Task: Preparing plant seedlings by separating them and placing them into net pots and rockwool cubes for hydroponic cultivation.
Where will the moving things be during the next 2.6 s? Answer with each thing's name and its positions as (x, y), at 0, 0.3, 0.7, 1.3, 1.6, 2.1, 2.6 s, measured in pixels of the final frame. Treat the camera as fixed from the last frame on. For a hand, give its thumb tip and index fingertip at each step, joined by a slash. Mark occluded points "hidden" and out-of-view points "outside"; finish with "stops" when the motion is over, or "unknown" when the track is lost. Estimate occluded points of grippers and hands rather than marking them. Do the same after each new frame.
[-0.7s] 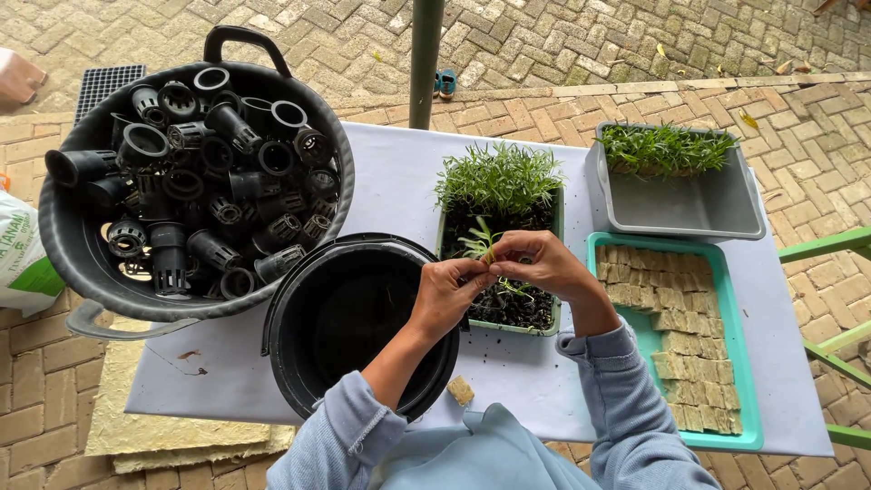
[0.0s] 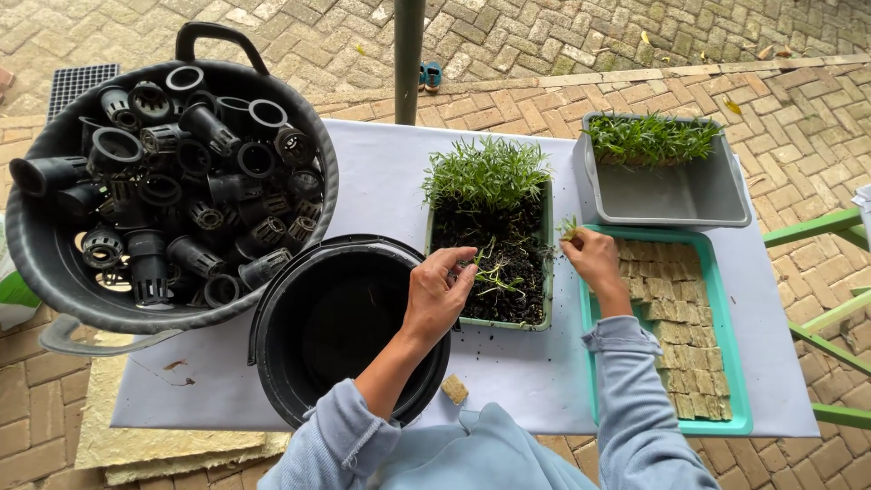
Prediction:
small bunch of green seedlings: (569, 231) (565, 232) (529, 234) (464, 245) (448, 230) stops
left hand: (475, 265)/(477, 250) (474, 266)/(476, 251) (482, 268)/(485, 258) (473, 264)/(470, 261) (463, 255)/(462, 248) (458, 252)/(459, 249) (459, 253)/(460, 255)
right hand: (562, 242)/(566, 238) (554, 241)/(555, 235) (523, 252)/(521, 245) (496, 232)/(487, 216) (494, 220)/(497, 213) (495, 204)/(499, 203) (546, 236)/(549, 230)

